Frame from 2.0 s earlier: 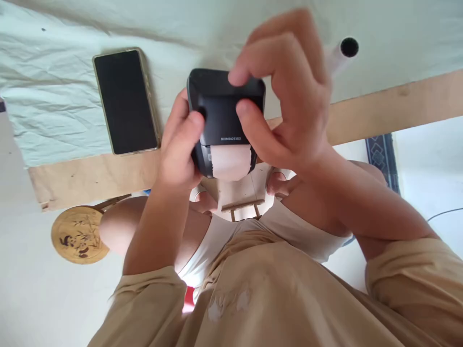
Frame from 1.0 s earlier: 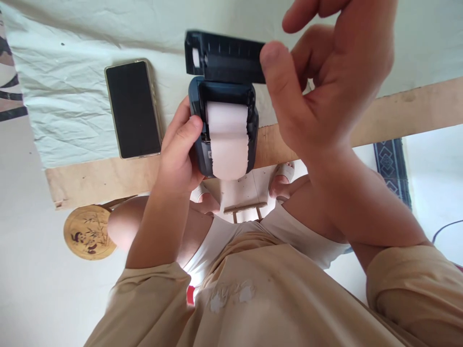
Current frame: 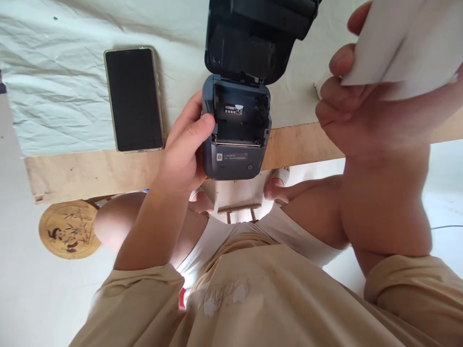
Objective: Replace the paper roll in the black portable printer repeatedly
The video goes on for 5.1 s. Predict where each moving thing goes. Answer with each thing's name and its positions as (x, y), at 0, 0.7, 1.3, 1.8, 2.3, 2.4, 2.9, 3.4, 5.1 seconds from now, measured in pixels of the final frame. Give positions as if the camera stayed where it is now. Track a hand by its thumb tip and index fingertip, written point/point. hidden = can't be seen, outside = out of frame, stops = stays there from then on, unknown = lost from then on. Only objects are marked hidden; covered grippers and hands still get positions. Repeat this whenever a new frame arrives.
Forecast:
black portable printer: (237, 120) (238, 120) (237, 120) (238, 120) (236, 129) (236, 137) (234, 105) (242, 109) (236, 126)
thick white paper roll with small core: (402, 43) (291, 95) (295, 93) stops
thin white paper roll with wide black core: (351, 74) (351, 74) (340, 76) (381, 50) (281, 91) (249, 104) (236, 137) (242, 139) (239, 164)
left hand: (210, 111)/(230, 98) (211, 109)/(229, 95) (210, 110)/(228, 92) (212, 110)/(231, 96) (214, 110)/(230, 97) (211, 109)/(230, 100) (217, 130)/(227, 99) (238, 150)/(222, 80) (193, 96)/(228, 101)
right hand: (403, 26)/(325, 42) (288, 111)/(282, 85) (333, 90)/(345, 51) (381, 64)/(389, 37) unknown

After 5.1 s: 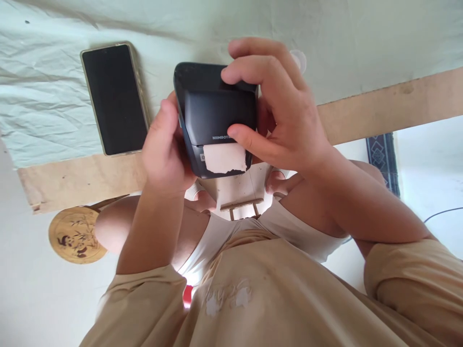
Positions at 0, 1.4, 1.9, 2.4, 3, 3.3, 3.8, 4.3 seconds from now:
black portable printer: (217, 118) (217, 106) (221, 117) stops
thick white paper roll with small core: (298, 63) (298, 63) (298, 63) (298, 63) (298, 63) (298, 63) (299, 50) hidden
thin white paper roll with wide black core: (224, 158) (223, 113) (227, 117) (276, 87) (341, 45) stops
left hand: (163, 88)/(204, 91) (189, 110)/(208, 91) (192, 111)/(213, 106) (189, 109)/(212, 100) (189, 107)/(213, 98) (190, 103)/(216, 97) (192, 105)/(215, 95) (190, 107)/(214, 95)
right hand: (236, 124)/(222, 81) (259, 15)/(225, 77) (241, 119)/(223, 102) unknown

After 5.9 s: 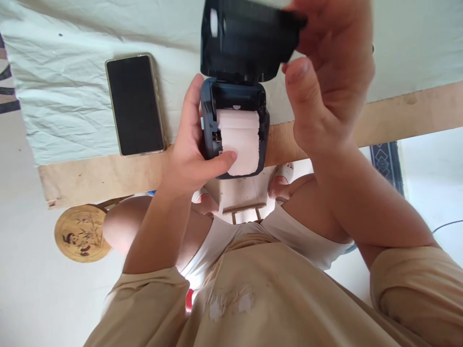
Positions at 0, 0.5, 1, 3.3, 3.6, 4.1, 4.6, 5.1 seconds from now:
black portable printer: (234, 106) (234, 111) (234, 116) (234, 107) (241, 108) (228, 117) stops
thick white paper roll with small core: (238, 130) (241, 144) (244, 159) (237, 120) (242, 123) (322, 69) (295, 75) (288, 84)
thin white paper roll with wide black core: (348, 59) (348, 59) (348, 59) (348, 59) (348, 59) (348, 59) (348, 59) (339, 63)
right hand: (290, 72)/(286, 17) (260, 121)/(253, 101) (252, 141)/(246, 64) unknown

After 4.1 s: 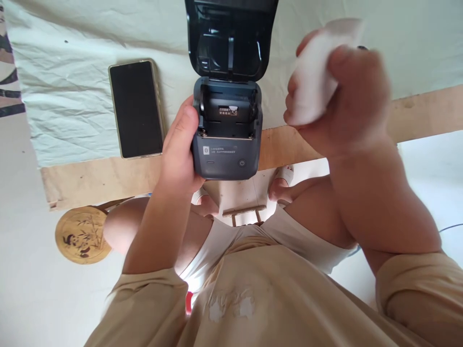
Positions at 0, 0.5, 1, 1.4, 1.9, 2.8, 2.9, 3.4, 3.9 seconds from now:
black portable printer: (227, 120) (229, 120) (230, 120) (230, 120) (233, 137) (231, 108) (233, 108) (231, 121) (230, 126)
thick white paper roll with small core: (318, 75) (293, 80) (286, 88) stops
thin white paper roll with wide black core: (345, 67) (345, 67) (335, 68) (381, 33) (332, 66) (233, 135) (235, 134) (240, 155) (229, 168)
left hand: (189, 102)/(215, 93) (188, 105)/(214, 92) (189, 104)/(216, 94) (192, 104)/(214, 91) (205, 109)/(222, 95) (229, 144)/(213, 86) (230, 150)/(213, 85) (231, 154)/(210, 89) (217, 134)/(225, 114)
right hand: (318, 63)/(297, 59) (275, 104)/(284, 65) (330, 87)/(342, 42) (374, 62)/outside unknown

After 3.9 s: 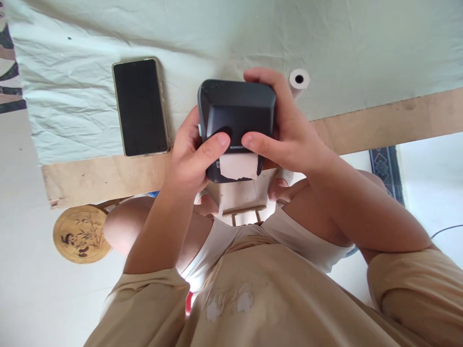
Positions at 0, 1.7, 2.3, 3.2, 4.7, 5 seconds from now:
thin white paper roll with wide black core: (238, 166) (235, 163) (240, 123) (411, 43) (337, 77) (325, 95)
left hand: (224, 133)/(231, 113) (197, 109)/(220, 119) (215, 113)/(229, 110) (209, 115)/(225, 107) (215, 114)/(229, 105) (213, 114)/(229, 102)
right hand: (241, 143)/(243, 78) (243, 155)/(240, 79) (289, 57)/(294, 50) (429, 29)/(347, 52) (333, 91)/(343, 55) (307, 109)/(308, 63)

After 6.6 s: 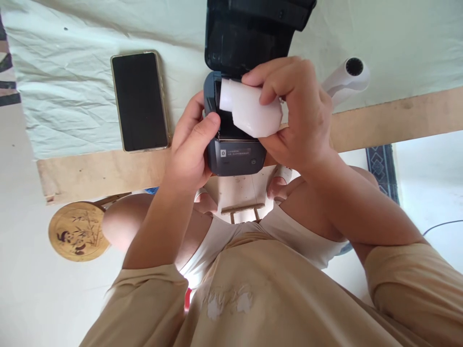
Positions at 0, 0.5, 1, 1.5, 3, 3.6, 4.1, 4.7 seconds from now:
black portable printer: (236, 123) (236, 122) (235, 106) (236, 104) (237, 116) stops
thick white paper roll with small core: (246, 103) (241, 117) (237, 131) (237, 129) (242, 156) (240, 158) (242, 156) (236, 158)
left hand: (216, 110)/(226, 97) (216, 111)/(227, 98) (229, 130)/(226, 109) (240, 145)/(230, 104) (213, 122)/(222, 93) (216, 117)/(229, 96) (198, 104)/(224, 95) (198, 104)/(219, 85)
right hand: (263, 115)/(261, 111) (261, 123)/(255, 121) (250, 153)/(249, 158) (251, 138)/(248, 138) (257, 131)/(255, 68) (255, 141)/(257, 83) (268, 121)/(255, 83) (250, 150)/(250, 73)

